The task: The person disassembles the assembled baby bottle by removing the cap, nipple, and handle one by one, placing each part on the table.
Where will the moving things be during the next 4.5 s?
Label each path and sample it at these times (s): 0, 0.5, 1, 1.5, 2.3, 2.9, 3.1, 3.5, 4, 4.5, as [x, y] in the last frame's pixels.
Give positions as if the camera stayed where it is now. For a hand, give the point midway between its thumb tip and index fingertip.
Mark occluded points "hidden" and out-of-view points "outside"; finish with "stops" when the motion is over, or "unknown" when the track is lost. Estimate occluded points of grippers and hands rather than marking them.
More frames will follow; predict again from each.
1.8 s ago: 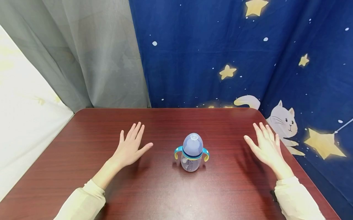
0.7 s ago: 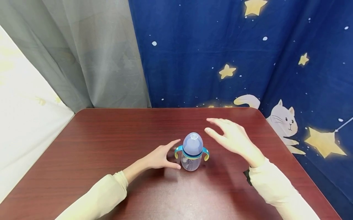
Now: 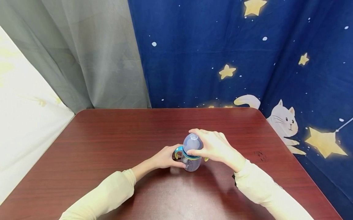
clear baby bottle with turquoise handles: [191, 163] [191, 162] [186, 161] [184, 164] [182, 167] [181, 169] [181, 169] [182, 169] [173, 170] [172, 166]
translucent dome bottle cap: [193, 144] [193, 143] [197, 141] [201, 146] [204, 159] [206, 163] [208, 162] [211, 163] [228, 149] [229, 146]
bottle nipple with dark blue screw ring: [192, 151] [192, 151] [193, 149] [196, 152] [197, 160] [199, 164] [199, 163] [201, 163] [193, 164] [191, 159]
left hand: [183, 158] [184, 158] [183, 157] [185, 161] [182, 167] [182, 169] [182, 169] [183, 170] [173, 169] [172, 164]
right hand: [185, 143] [186, 143] [191, 142] [196, 147] [194, 161] [197, 164] [198, 164] [201, 165] [219, 152] [220, 148]

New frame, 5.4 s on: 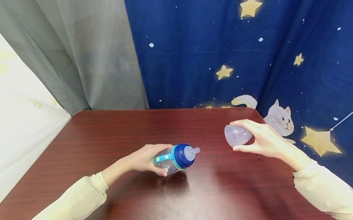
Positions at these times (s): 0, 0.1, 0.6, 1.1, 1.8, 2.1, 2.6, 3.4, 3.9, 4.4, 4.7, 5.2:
translucent dome bottle cap: [237, 135] [237, 136] [238, 136] [240, 137] [240, 141] [240, 143] [240, 146] [238, 149] [237, 151] [235, 151] [235, 151] [238, 150]
right hand: [231, 138] [231, 138] [233, 137] [235, 138] [235, 143] [235, 146] [234, 149] [235, 153] [234, 155] [233, 155] [232, 154] [234, 148]

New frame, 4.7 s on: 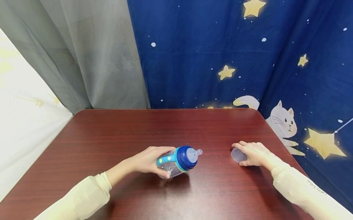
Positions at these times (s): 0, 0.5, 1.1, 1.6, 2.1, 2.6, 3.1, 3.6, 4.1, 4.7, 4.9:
clear baby bottle with turquoise handles: [170, 164] [169, 164] [171, 164] [172, 165] [173, 165] [174, 165] [175, 165] stops
bottle nipple with dark blue screw ring: [188, 156] [188, 156] [189, 157] [191, 158] [192, 158] [193, 158] [193, 159] [195, 160] stops
right hand: [234, 155] [236, 149] [236, 133] [224, 129] [204, 137] [192, 151] [189, 158] [188, 161] [188, 163] stops

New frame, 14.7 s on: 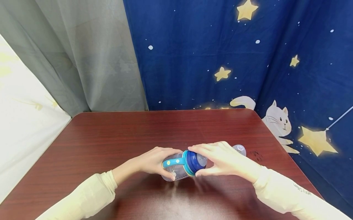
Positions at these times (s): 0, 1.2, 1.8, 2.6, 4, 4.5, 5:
bottle nipple with dark blue screw ring: [197, 161] [196, 162] [196, 162] [196, 163] [199, 160] [199, 157] [200, 154]

